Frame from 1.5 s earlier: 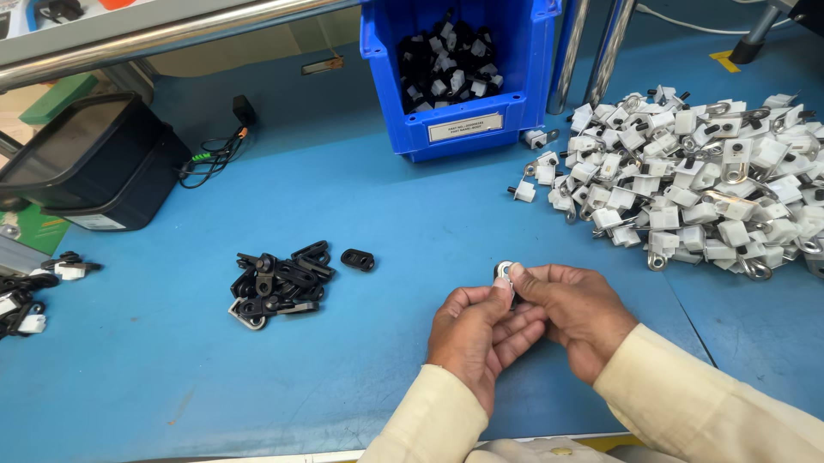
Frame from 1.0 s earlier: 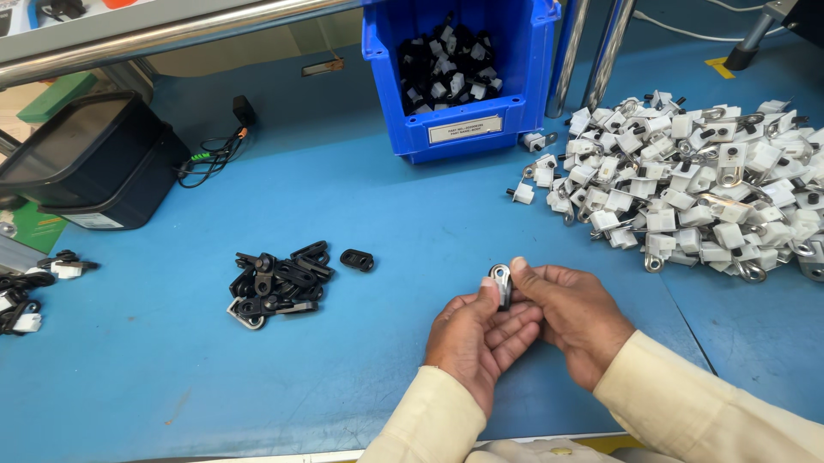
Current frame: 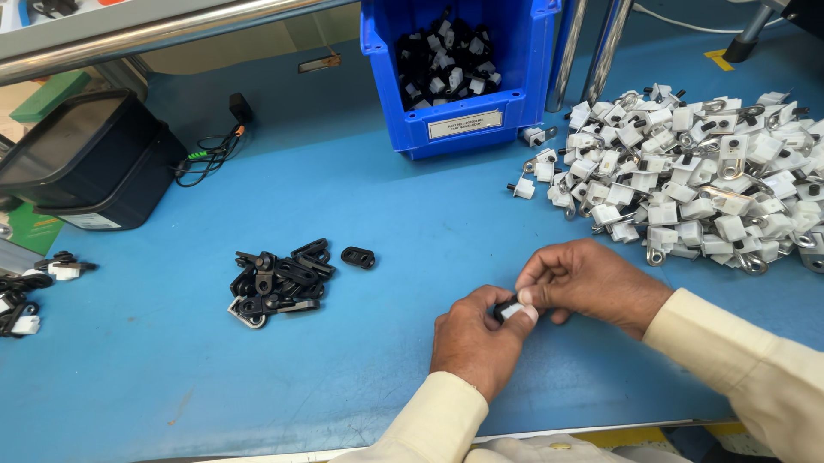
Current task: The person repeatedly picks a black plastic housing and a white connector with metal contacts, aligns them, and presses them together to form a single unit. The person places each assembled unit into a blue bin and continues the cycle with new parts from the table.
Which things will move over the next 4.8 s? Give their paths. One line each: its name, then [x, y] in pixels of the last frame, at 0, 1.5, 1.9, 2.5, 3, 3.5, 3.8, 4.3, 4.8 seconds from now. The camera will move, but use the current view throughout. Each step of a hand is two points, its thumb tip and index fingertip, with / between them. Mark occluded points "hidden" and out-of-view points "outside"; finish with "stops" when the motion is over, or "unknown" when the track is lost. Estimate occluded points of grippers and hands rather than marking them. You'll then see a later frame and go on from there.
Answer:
black and white connector unit: [509, 310] [518, 295] [525, 289] [519, 279] [514, 286] [515, 284] [521, 289] [519, 299] [525, 296]
left hand: [533, 311]/[513, 302] [530, 299]/[519, 299] [523, 292]/[519, 298] [520, 280]/[519, 293] [532, 285]/[517, 288] [521, 281]/[518, 297] [524, 291]/[527, 306] [538, 296]/[525, 313] [516, 284]/[520, 309]
right hand: [520, 294]/[522, 296] [535, 270]/[540, 288] [551, 258]/[540, 292] [548, 255]/[531, 279] [525, 263]/[536, 293] [540, 277]/[533, 272] [530, 291]/[517, 273] [530, 276]/[535, 297] [532, 291]/[520, 287]

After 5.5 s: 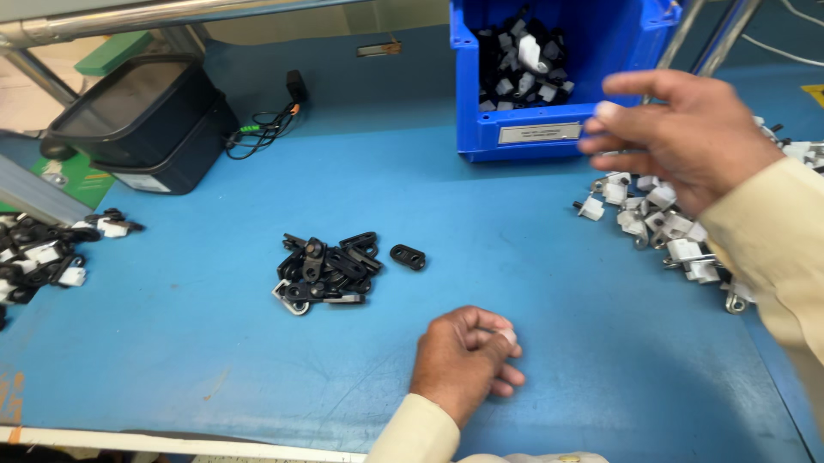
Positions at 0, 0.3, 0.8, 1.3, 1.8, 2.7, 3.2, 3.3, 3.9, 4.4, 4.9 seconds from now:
black plastic housing: [408, 257] [408, 257] [415, 257] [490, 303] [530, 319] [570, 317] [562, 319] [562, 319] [559, 316] [552, 316] [563, 319]
white connector with metal contact: [591, 208] [589, 208] [562, 276] [546, 270] [570, 278] [571, 292] [562, 301] [560, 299] [558, 305] [555, 314] [551, 305]
left hand: [509, 337]/[509, 334] [423, 287]/[423, 277] [410, 270]/[418, 246] [490, 288]/[476, 287] [516, 304]/[502, 308] [546, 304]/[530, 304] [538, 308]/[533, 311] [544, 308]/[537, 317] [530, 304]/[535, 313] [524, 304]/[535, 310] [534, 307]/[527, 310]
right hand: [614, 124]/[608, 101] [593, 205]/[586, 191] [565, 292]/[547, 258] [535, 289]/[529, 253] [560, 287]/[564, 257] [571, 301]/[571, 281] [560, 311]/[566, 284] [559, 310]/[564, 282] [557, 321]/[562, 296] [557, 328]/[552, 301] [544, 317]/[543, 285]

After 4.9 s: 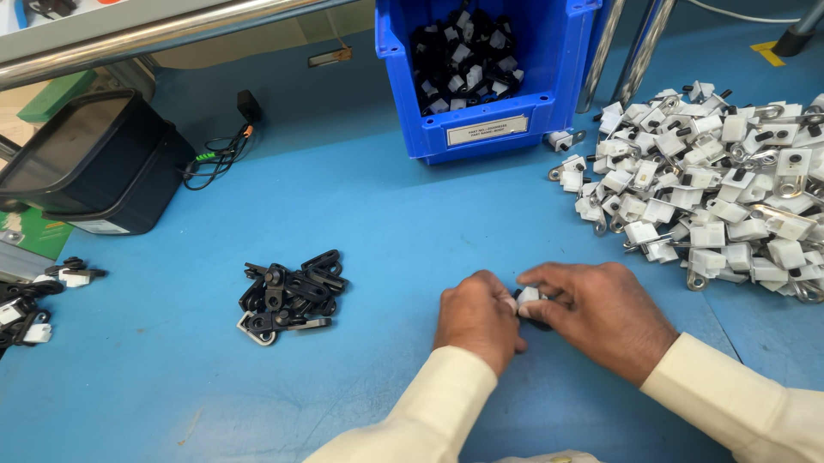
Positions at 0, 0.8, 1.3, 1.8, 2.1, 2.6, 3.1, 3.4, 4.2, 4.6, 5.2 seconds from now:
black plastic housing: [533, 315] [533, 313] [532, 315] [532, 318] [524, 313] [511, 309] [516, 310] [503, 316] [518, 308] [510, 305] [534, 309]
white connector with metal contact: [528, 297] [527, 287] [525, 290] [522, 294] [517, 290] [515, 301] [523, 305] [506, 308] [513, 302] [509, 298] [535, 304]
left hand: [511, 302]/[506, 305] [515, 296]/[517, 315] [533, 305]/[518, 326] [526, 306]/[518, 319] [521, 310]/[518, 321] [526, 319]/[501, 295] [537, 322]/[524, 292] [522, 326]/[511, 296] [521, 318]/[505, 288] [521, 313]/[505, 286] [519, 297]/[526, 307]
right hand: [521, 311]/[519, 278] [523, 288]/[520, 280] [522, 288]/[527, 287] [514, 287]/[520, 292] [515, 287]/[524, 296] [533, 271]/[538, 305] [533, 294]/[540, 313] [538, 326]/[523, 310] [546, 292]/[536, 321] [539, 304]/[532, 325] [543, 280]/[540, 284]

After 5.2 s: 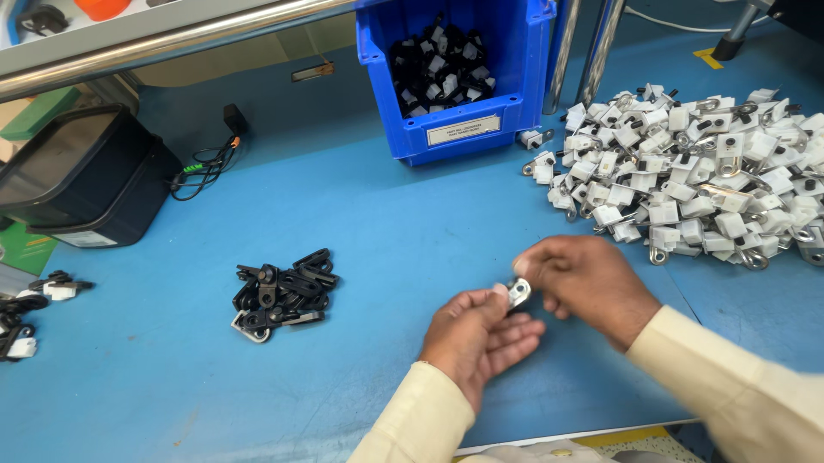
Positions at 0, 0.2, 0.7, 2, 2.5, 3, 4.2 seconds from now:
black plastic housing: [518, 298] [506, 288] [518, 282] [507, 301] [516, 301] [516, 299] hidden
left hand: [502, 286]/[510, 297] [491, 281]/[504, 292] [509, 284]/[507, 296] [517, 300]/[518, 309] [511, 294]/[517, 309] [521, 309]/[505, 293] [386, 286]/[384, 256]
right hand: [524, 270]/[521, 275] [528, 269]/[528, 292] [532, 279]/[519, 299] [530, 284]/[522, 284] [535, 301]/[518, 280] [535, 285]/[525, 282] [537, 199]/[526, 181]

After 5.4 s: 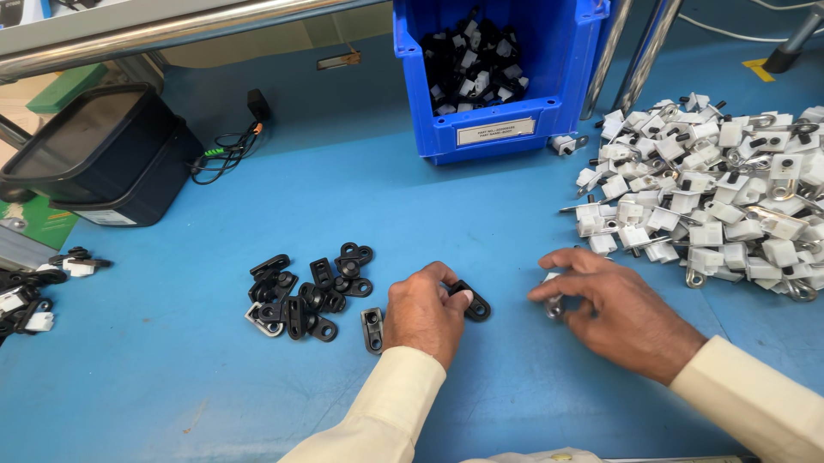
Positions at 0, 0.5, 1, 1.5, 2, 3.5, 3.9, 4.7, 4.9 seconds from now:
black plastic housing: [471, 302] [481, 312] [518, 317] [526, 321] [517, 322] [509, 306] [516, 321] [509, 307] [514, 319]
white connector with metal contact: [554, 301] [548, 309] [541, 293] [530, 304] [522, 311] [518, 297] [517, 299] stops
left hand: [467, 297]/[452, 285] [472, 301]/[459, 302] [502, 304]/[490, 312] [506, 315]/[500, 319] [501, 302]/[494, 309] [529, 314]/[504, 329] [509, 308]/[508, 322] [537, 317]/[515, 333] [524, 319]/[495, 319]
right hand: [564, 316]/[528, 296] [541, 323]/[541, 290] [541, 305]/[537, 281] [528, 320]/[531, 285] [523, 328]/[514, 296] [519, 301]/[511, 287] [516, 300]/[509, 288] [512, 299]/[520, 304] [511, 299]/[519, 303]

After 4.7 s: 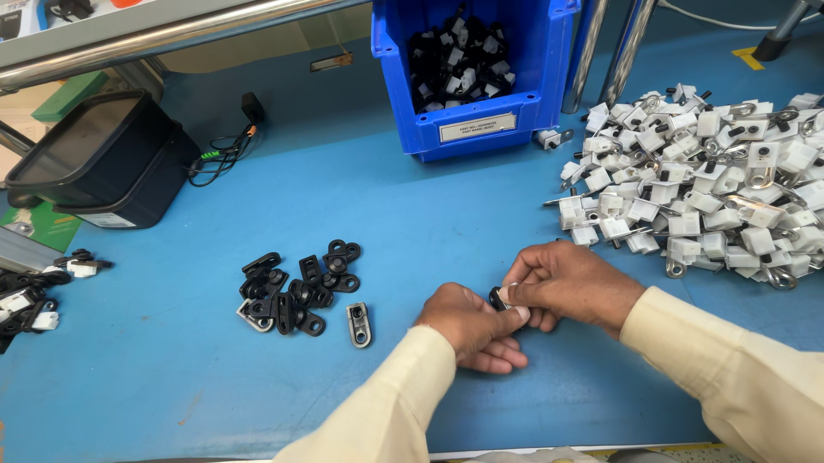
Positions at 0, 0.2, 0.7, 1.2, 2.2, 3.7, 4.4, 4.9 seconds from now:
black plastic housing: [500, 301] [505, 313] [497, 302] [503, 314] [491, 307] [488, 319] [476, 300] [488, 315]
white connector with metal contact: [506, 295] [503, 296] [497, 292] [499, 307] [502, 303] [491, 297] [484, 290] [486, 298]
left hand: [527, 311]/[506, 327] [514, 313]/[486, 313] [512, 311]/[501, 324] [508, 321]/[491, 300] [512, 325]/[479, 313] [493, 318]/[473, 327] [476, 298]/[476, 316] [494, 314]/[487, 328]
right hand: [503, 293]/[511, 299] [502, 293]/[510, 297] [496, 289]/[507, 292] [501, 280]/[516, 311] [497, 303]/[504, 298] [485, 297]/[492, 296] [485, 297]/[488, 285] [487, 292]/[498, 303]

